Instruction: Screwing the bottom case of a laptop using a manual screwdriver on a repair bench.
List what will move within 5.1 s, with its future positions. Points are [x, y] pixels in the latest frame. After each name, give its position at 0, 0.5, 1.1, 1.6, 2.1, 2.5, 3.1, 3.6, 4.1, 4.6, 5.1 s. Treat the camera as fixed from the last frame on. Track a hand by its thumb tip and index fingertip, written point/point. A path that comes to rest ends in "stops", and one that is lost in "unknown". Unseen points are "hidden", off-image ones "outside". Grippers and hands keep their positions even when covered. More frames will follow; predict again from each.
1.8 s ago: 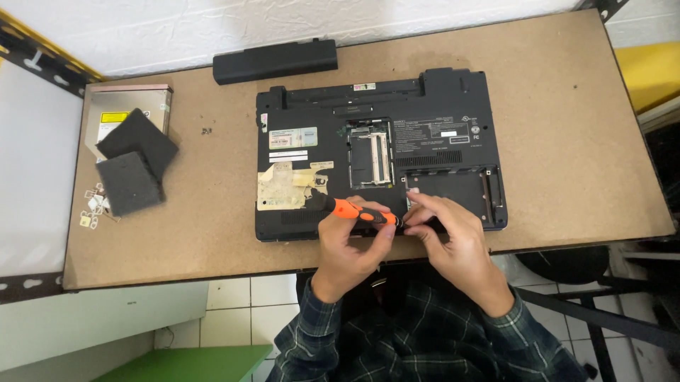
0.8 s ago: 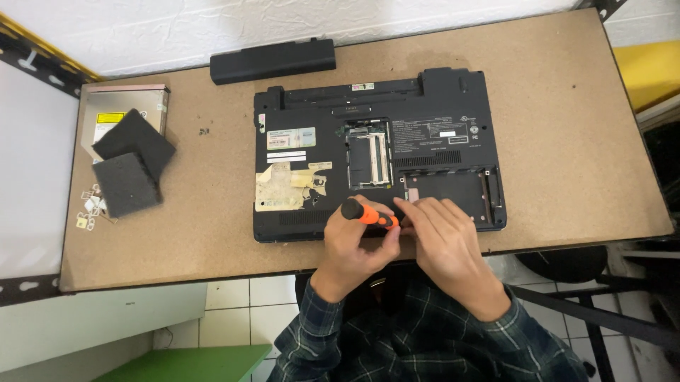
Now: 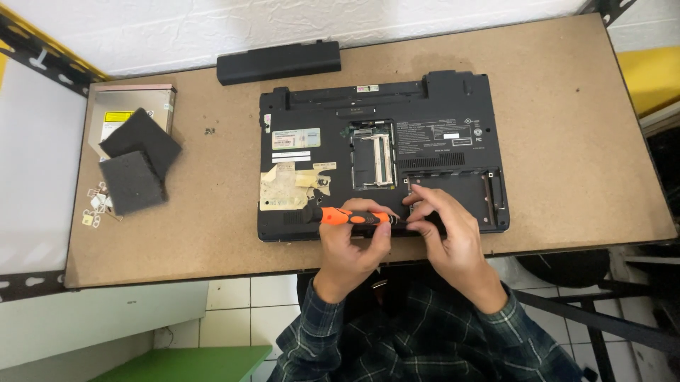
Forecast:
orange and black screwdriver: [355, 218] [360, 220] [360, 217] [357, 218] [239, 205] [258, 204] [329, 231] [338, 228] [342, 229] [355, 231] [360, 220]
left hand: [389, 222]/[384, 211] [393, 223]/[390, 212] [394, 222]/[389, 211] [392, 222]/[387, 209] [277, 211]/[278, 198] [296, 213]/[292, 206] [363, 238]/[352, 234] [364, 231]/[357, 229] [370, 234]/[362, 227] [378, 237]/[369, 225] [376, 236]/[377, 220]
right hand: [409, 219]/[411, 187] [413, 217]/[413, 184] [408, 221]/[412, 185] [405, 224]/[414, 185] [383, 243]/[396, 194] [377, 238]/[366, 221] [382, 235]/[374, 223] [385, 236]/[375, 222] [383, 236]/[375, 222] [385, 237]/[377, 223] [388, 238]/[378, 216]

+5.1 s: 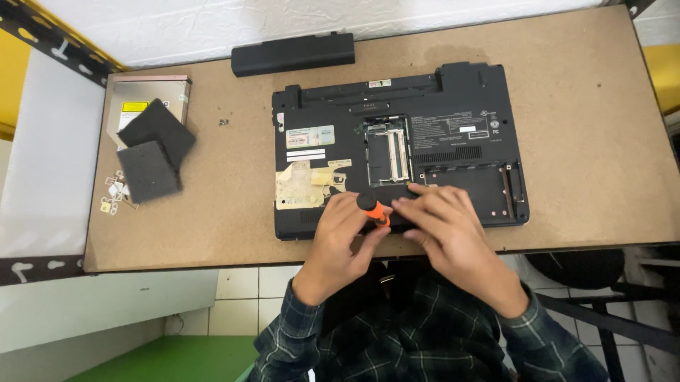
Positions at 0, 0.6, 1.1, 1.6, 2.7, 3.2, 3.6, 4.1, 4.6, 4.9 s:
left hand: [390, 227]/[392, 211] [389, 221]/[379, 219] [395, 222]/[379, 222] [384, 223]/[386, 223] [393, 226]/[384, 224] [395, 226]/[381, 224] [394, 229]/[378, 228] [397, 229]/[383, 225] [391, 223]/[384, 224] [407, 237]/[394, 211]
right hand: [402, 230]/[393, 207] [361, 228]/[367, 197] [381, 208]/[375, 202] [379, 208]/[366, 203] [363, 217]/[355, 199] [361, 244]/[359, 201] [359, 241]/[364, 203] [368, 224]/[375, 194] [364, 243]/[364, 204] [365, 227]/[365, 207]

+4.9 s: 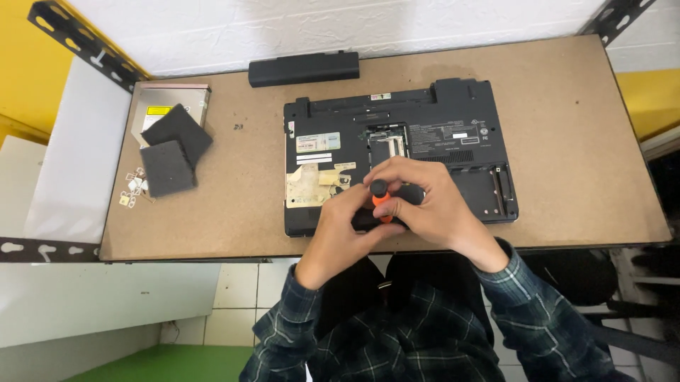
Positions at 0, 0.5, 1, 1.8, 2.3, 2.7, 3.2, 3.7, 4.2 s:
orange and black screwdriver: [381, 201] [371, 206] [394, 194] [386, 212] [367, 203] [356, 184] [371, 200] [372, 199] [380, 196]
left hand: [405, 226]/[393, 203] [390, 223]/[390, 224] [407, 220]/[400, 216] [401, 226]/[404, 220] [389, 211]/[385, 212] [378, 205]/[373, 195] [397, 222]/[389, 214] [395, 223]/[389, 213] [387, 220]/[388, 217]
right hand: [368, 212]/[368, 197] [374, 196]/[362, 194] [379, 220]/[382, 184] [457, 236]/[456, 173] [421, 228]/[422, 188] [420, 227]/[418, 193] [433, 235]/[429, 202] [365, 205]/[348, 188] [367, 200]/[351, 189]

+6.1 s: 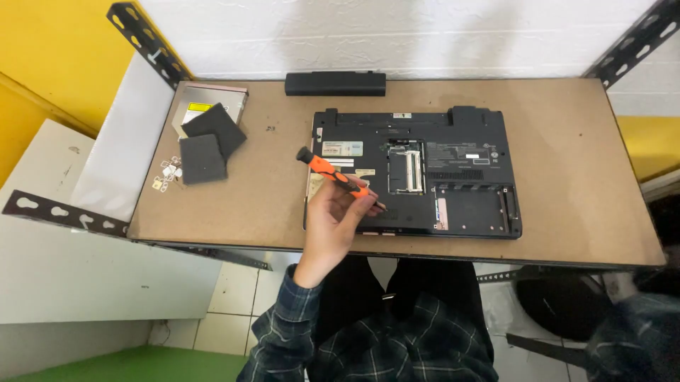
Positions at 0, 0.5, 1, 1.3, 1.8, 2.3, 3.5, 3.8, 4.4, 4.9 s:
orange and black screwdriver: [339, 177] [329, 168] [328, 175] [334, 184] [333, 199] [337, 209] [345, 199] [347, 185] [382, 208] [391, 213]
left hand: [372, 197]/[367, 184] [359, 189]/[353, 176] [359, 195]/[357, 179] [371, 205]/[367, 194] [379, 215]/[368, 197] [390, 221]/[376, 202] [390, 215]/[377, 198] [385, 202]/[375, 194] [405, 222]/[394, 222] [406, 225]/[398, 221]

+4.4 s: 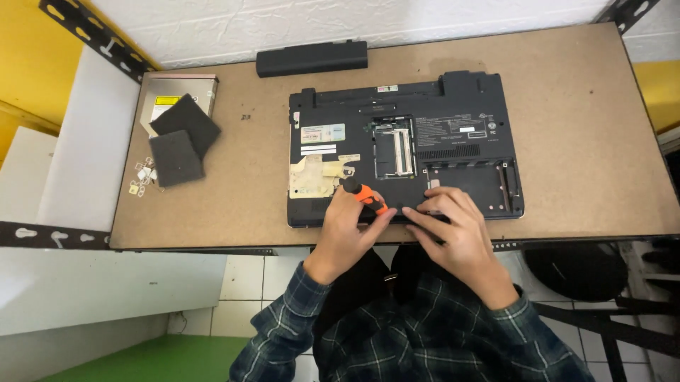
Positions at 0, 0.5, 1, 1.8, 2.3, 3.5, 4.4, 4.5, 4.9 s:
orange and black screwdriver: [368, 197] [379, 202] [382, 203] [381, 193] [384, 196] [383, 188] [387, 191] stops
left hand: [394, 211]/[382, 212] [397, 214]/[387, 210] [395, 216]/[390, 204] [399, 214]/[377, 208] [402, 213]/[394, 200] [398, 209]/[379, 206] [405, 211]/[388, 208] [410, 212]/[390, 204] [404, 209]/[388, 207]
right hand: [410, 223]/[405, 214] [411, 218]/[407, 213] [409, 221]/[406, 208] [366, 202]/[367, 186] [374, 193]/[362, 187] [371, 191]/[371, 174] [379, 186]/[365, 180] [378, 188]/[367, 181] [377, 191]/[368, 185]

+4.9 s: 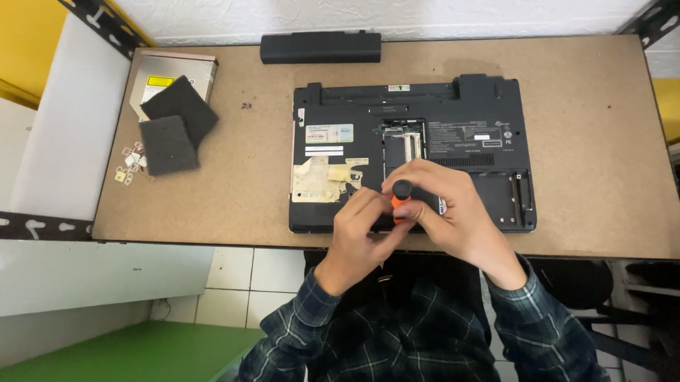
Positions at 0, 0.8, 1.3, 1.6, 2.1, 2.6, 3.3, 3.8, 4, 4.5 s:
orange and black screwdriver: [402, 202] [404, 205] [401, 208] [405, 207] [408, 203] [404, 205] [409, 205] [403, 201] [402, 199] [413, 210]
left hand: [416, 220]/[398, 216] [411, 221]/[397, 214] [406, 221]/[406, 205] [408, 217]/[398, 212] [415, 237]/[403, 203] [401, 223]/[412, 205] [413, 216]/[403, 212] [421, 230]/[401, 211] [412, 217]/[405, 215] [419, 224]/[409, 217]
right hand: [393, 202]/[382, 194] [395, 219]/[386, 198] [405, 212]/[374, 183] [384, 218]/[393, 201] [413, 190]/[403, 196] [399, 200]/[391, 202] [401, 207]/[410, 195] [392, 213]/[404, 194] [399, 220]/[398, 187] [394, 239]/[395, 183]

